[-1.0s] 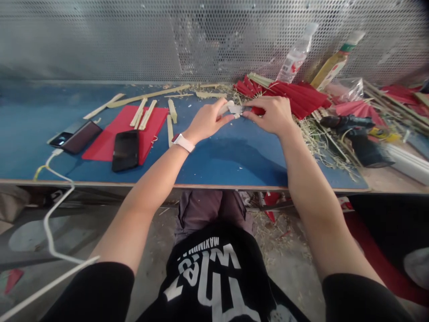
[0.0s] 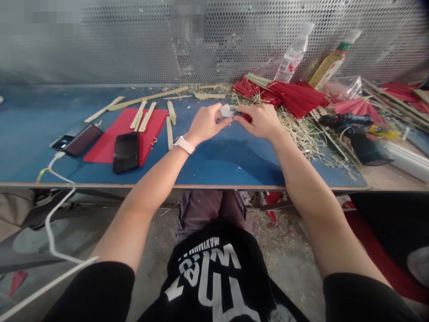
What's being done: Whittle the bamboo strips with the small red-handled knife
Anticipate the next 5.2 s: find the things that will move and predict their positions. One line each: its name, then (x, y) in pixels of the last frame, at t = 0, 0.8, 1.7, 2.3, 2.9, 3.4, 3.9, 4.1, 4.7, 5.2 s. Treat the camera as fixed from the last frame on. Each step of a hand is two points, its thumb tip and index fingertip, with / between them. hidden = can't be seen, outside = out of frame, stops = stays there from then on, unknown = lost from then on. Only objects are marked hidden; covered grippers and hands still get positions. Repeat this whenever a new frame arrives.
small red-handled knife: (239, 115) (247, 104) (237, 116) (237, 113) (241, 113) (239, 115) (240, 111) (240, 110) (233, 111) (233, 116)
left hand: (235, 120)/(220, 119) (243, 120)/(222, 124) (234, 120)/(217, 125) (235, 120)/(217, 123) (240, 127)/(220, 127) (232, 123)/(223, 118) (230, 115)/(224, 112) (229, 112)/(226, 109) (228, 112)/(232, 109) (227, 109)/(238, 104)
right hand: (235, 118)/(233, 115) (238, 105)/(236, 108) (230, 117)/(226, 120) (233, 119)/(235, 126) (234, 116)/(234, 121) (232, 122)/(233, 122) (229, 115)/(231, 114) (230, 113)/(230, 114) (231, 111)/(227, 119) (236, 102)/(226, 120)

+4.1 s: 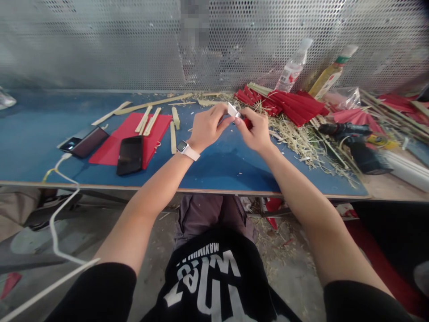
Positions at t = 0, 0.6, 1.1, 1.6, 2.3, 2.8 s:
left hand: (232, 120)/(228, 116) (230, 120)/(234, 117) (230, 117)/(240, 111) (231, 114)/(233, 116) (232, 115)/(236, 117) (234, 117)/(241, 111)
right hand: (232, 121)/(232, 121) (233, 118)/(229, 126) (239, 111)/(229, 127) (235, 113)/(227, 122) (239, 107)/(232, 127) (235, 109)/(234, 127)

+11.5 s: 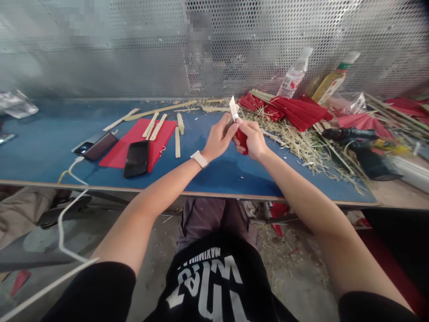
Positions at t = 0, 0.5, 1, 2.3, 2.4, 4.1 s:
small red-handled knife: (238, 126) (240, 135) (243, 132) (243, 132) (243, 134) (249, 127)
flat bamboo strip: (229, 123) (236, 121) (235, 124) (233, 129) (236, 129) (226, 117)
left hand: (236, 125)/(239, 118) (240, 129)/(238, 127) (242, 136)/(241, 126) (243, 135)/(240, 129) (244, 135)/(240, 130) (229, 119)/(232, 122)
right hand: (234, 112)/(237, 133) (237, 111)/(236, 133) (242, 114)/(240, 135) (243, 114)/(239, 133) (246, 113)/(239, 132) (253, 111)/(242, 130)

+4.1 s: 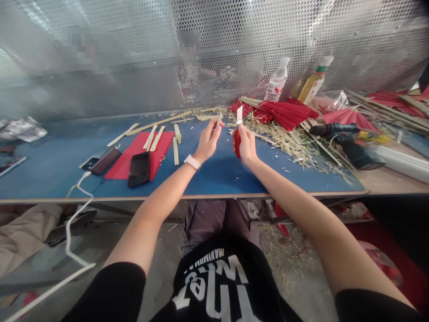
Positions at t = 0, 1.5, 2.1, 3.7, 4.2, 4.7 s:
small red-handled knife: (239, 131) (226, 141) (225, 140) (246, 129) (238, 130) (242, 126)
flat bamboo strip: (217, 125) (190, 146) (190, 146) hidden hidden (175, 149)
flat bamboo strip: (176, 150) (172, 155) (168, 137) (211, 125) (212, 141) (212, 135)
left hand: (219, 126)/(224, 128) (179, 150)/(177, 148) (177, 132)/(178, 137) unknown
right hand: (240, 117)/(234, 135) (225, 131)/(230, 140) (221, 134)/(228, 141) (233, 121)/(235, 119) (229, 133)/(232, 131) (230, 127)/(233, 122)

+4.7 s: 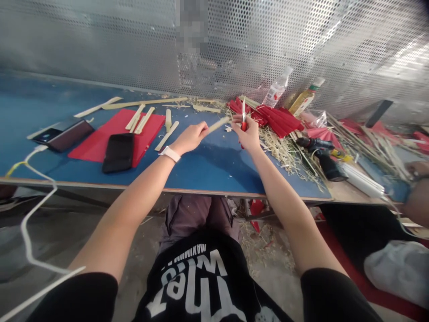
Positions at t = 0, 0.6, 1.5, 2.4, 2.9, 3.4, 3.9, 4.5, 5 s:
small red-handled knife: (243, 124) (238, 118) (233, 128) (228, 138) (231, 148) stops
flat bamboo strip: (213, 128) (210, 117) (187, 116) (206, 126) (217, 143) (216, 144) (223, 137) stops
left hand: (209, 130)/(206, 134) (211, 120)/(210, 123) (179, 94)/(202, 113) (203, 106)/(223, 127) (220, 123)/(236, 139) (218, 125)/(221, 141) (219, 133)/(214, 142) (216, 132)/(218, 137) (221, 132)/(214, 131)
right hand: (229, 123)/(231, 119) (232, 120)/(233, 114) (223, 129)/(227, 123) (221, 126)/(220, 124) (225, 119)/(225, 135) (228, 116)/(223, 132) (229, 118)/(225, 128) (220, 126)/(220, 124) (221, 126)/(221, 124)

